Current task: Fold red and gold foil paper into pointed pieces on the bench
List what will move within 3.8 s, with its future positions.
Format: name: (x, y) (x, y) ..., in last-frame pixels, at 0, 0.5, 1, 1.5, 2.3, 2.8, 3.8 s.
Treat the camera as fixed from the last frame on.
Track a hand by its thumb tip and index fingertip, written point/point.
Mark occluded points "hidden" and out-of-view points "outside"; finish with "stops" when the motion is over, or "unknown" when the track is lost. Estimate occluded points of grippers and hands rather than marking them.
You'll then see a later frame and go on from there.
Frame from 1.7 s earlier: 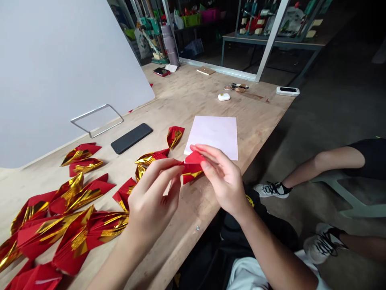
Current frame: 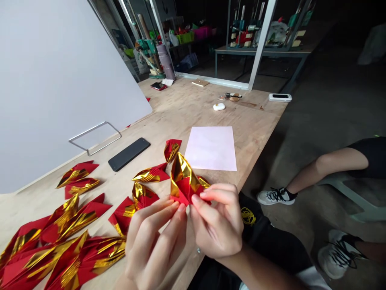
red and gold foil paper piece: (183, 183) (184, 174) (180, 167) (170, 171) (184, 188) (195, 196) (193, 197)
left hand: (178, 208)/(187, 207) (180, 204)/(189, 198) (175, 197)/(183, 192) (168, 203)/(166, 200) (171, 199)/(171, 204) (178, 215)/(181, 221) (178, 213)/(185, 209)
right hand: (199, 200)/(193, 197) (194, 194)/(189, 190) (189, 199)/(184, 184) (189, 224)/(174, 197) (203, 192)/(196, 188) (197, 201)/(192, 196) (199, 200)/(192, 195)

